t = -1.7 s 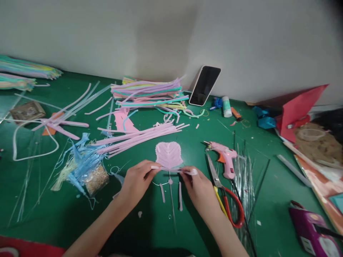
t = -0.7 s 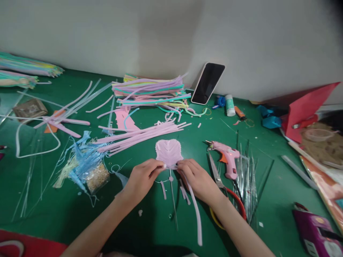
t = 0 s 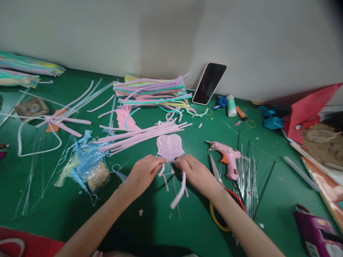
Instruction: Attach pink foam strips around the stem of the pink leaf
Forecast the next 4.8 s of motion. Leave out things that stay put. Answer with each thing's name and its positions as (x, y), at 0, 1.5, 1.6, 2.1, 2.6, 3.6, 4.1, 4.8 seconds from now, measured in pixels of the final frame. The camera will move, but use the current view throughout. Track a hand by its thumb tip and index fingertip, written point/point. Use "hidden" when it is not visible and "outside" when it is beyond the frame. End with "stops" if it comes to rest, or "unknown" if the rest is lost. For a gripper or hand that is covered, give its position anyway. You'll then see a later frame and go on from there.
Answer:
pink fuzzy strip: (171, 162) (175, 170) (176, 170) (176, 165) (178, 168) (175, 171) (171, 164) (168, 165)
left hand: (161, 164)/(167, 163) (174, 171)/(176, 174) (173, 171)/(175, 172) (174, 173)/(176, 176) (175, 169)/(177, 169) (180, 179)/(180, 179) (173, 169)/(173, 169) (167, 166)/(167, 162)
right hand: (180, 166)/(174, 165) (178, 168)/(170, 161) (180, 168)/(169, 160) (179, 165)/(174, 168) (181, 165)/(174, 163) (178, 170)/(171, 166) (176, 170)/(174, 161) (176, 159)/(178, 162)

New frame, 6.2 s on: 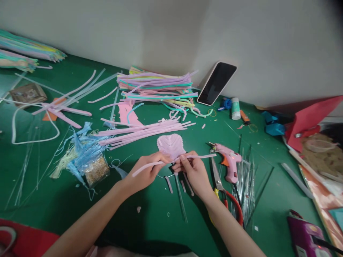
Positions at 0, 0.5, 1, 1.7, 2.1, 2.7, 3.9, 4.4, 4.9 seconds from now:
pink leaf with wire stem: (171, 148) (170, 150) (168, 150) (167, 152) (167, 152) (164, 154) (172, 158) (169, 154) (172, 151)
pink fuzzy strip: (173, 161) (172, 163) (171, 163) (167, 168) (166, 167) (166, 169) (171, 174) (166, 170) (168, 166)
left hand: (165, 163)/(170, 165) (157, 167)/(160, 168) (156, 167)/(159, 169) (155, 164)/(155, 164) (157, 165)/(154, 168) (152, 169)/(152, 171) (139, 164)/(144, 166) (137, 157)/(146, 156) (170, 169)/(172, 170)
right hand: (180, 155)/(181, 159) (182, 159)/(182, 163) (182, 160)/(181, 165) (186, 166)/(183, 162) (173, 168)/(173, 170) (178, 167)/(174, 171) (195, 176)/(192, 179) (190, 177)/(188, 179) (173, 170)/(173, 172)

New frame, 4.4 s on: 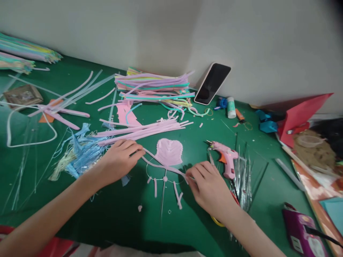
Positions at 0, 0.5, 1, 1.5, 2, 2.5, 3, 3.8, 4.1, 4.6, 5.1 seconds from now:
pink fuzzy strip: (166, 168) (168, 165) (170, 166) (165, 167) (166, 167) (162, 162) (173, 161) stops
long pink fuzzy strip: hidden hidden hidden hidden hidden hidden (150, 128) (213, 169) (226, 169) (254, 178) (242, 178)
left hand: (137, 157)/(145, 156) (169, 168)/(172, 169) (166, 166)/(169, 167) (151, 165)/(152, 162) (142, 163)/(139, 165) (136, 140)/(137, 139) (151, 129)/(150, 130) (161, 169)/(162, 170) (153, 165)/(156, 155) (150, 155)/(151, 155) (155, 169)/(156, 167)
right hand: (190, 175)/(188, 177) (173, 169)/(173, 170) (192, 170)/(193, 173) (176, 172)/(173, 166) (172, 171)/(169, 164) (171, 164)/(167, 159) (200, 164)/(197, 158) (205, 167)/(200, 165) (207, 167)/(201, 167) (220, 166)/(214, 163) (204, 171)/(199, 171)

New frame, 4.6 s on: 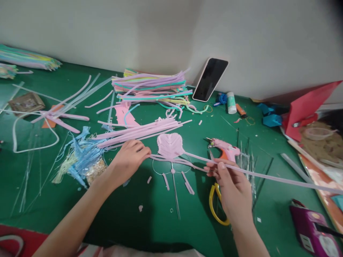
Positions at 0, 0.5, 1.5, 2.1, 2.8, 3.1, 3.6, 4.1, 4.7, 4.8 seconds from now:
pink leaf with wire stem: (170, 146) (170, 146) (170, 146) (165, 145) (164, 145) (164, 145) (165, 144) (166, 141) stops
pink fuzzy strip: (170, 161) (170, 161) (170, 161) (159, 159) (157, 159) (157, 159) (159, 158) hidden hidden hidden
long pink fuzzy strip: (255, 174) (242, 174) (214, 182) (172, 167) (156, 157) (154, 155) (155, 154) (157, 151) stops
left hand: (149, 155)/(150, 155) (153, 169)/(155, 167) (151, 161)/(153, 166) (139, 151)/(138, 148) (149, 160)/(151, 157) (147, 156)/(143, 146) (140, 139)/(133, 131) (161, 154)/(166, 152) (162, 145)/(165, 144) (164, 145)/(167, 145)
right hand: (219, 163)/(214, 160) (203, 169)/(199, 169) (182, 167)/(179, 164) (195, 175)/(195, 174) (178, 172)/(176, 174) (174, 169)/(171, 168) (177, 165)/(169, 165) (169, 158)/(164, 153) (165, 159)/(161, 154) (166, 157)/(165, 150)

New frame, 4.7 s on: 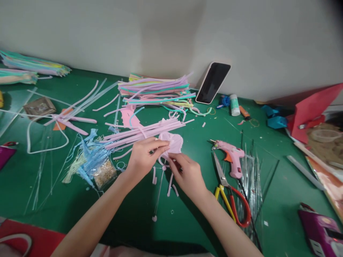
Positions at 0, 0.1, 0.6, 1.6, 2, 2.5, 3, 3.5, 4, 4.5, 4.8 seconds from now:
long pink fuzzy strip: (162, 151) (163, 152) (165, 153) (167, 161) (166, 164) (166, 166) (163, 162) (161, 160) (162, 160) stops
left hand: (168, 147)/(171, 146) (169, 147)/(172, 147) (170, 153)/(171, 148) (167, 163)/(162, 164) (157, 162)/(165, 159) (165, 165)/(161, 167) (159, 162)/(159, 163) (153, 160)/(156, 159) (152, 160)/(155, 166) (148, 162)/(152, 168) (159, 163)/(156, 164)
right hand: (171, 160)/(166, 156) (171, 159)/(170, 152) (170, 154)/(169, 156) (179, 164)/(180, 166) (185, 169)/(183, 171) (181, 169)/(177, 170) (167, 165)/(164, 163) (169, 166)/(163, 163) (166, 163)/(166, 167) (171, 165)/(167, 169) (168, 165)/(167, 166)

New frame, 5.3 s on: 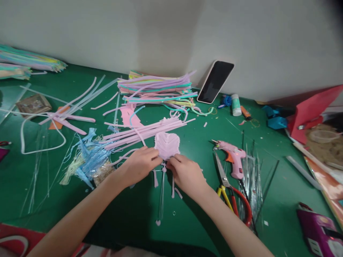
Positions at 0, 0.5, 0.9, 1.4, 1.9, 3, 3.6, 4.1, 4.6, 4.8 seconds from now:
pink leaf with wire stem: (167, 146) (169, 148) (172, 148) (172, 151) (173, 148) (172, 149) (171, 148) (169, 152) (169, 152) (165, 151)
left hand: (153, 159)/(154, 165) (138, 154)/(143, 159) (120, 149)/(125, 149) (172, 193)/(172, 183) (169, 193)/(172, 186) (162, 164)/(157, 166) (164, 163)/(164, 168) (161, 160)/(159, 162) (158, 159)/(158, 164) (160, 164)/(159, 167)
right hand: (173, 165)/(170, 167) (176, 167)/(173, 171) (178, 168)/(176, 172) (171, 172)/(170, 172) (172, 167)/(171, 171) (177, 166)/(176, 168) (180, 166)/(176, 169) (178, 164)/(176, 165) (180, 165)/(176, 167) (183, 167)/(176, 166)

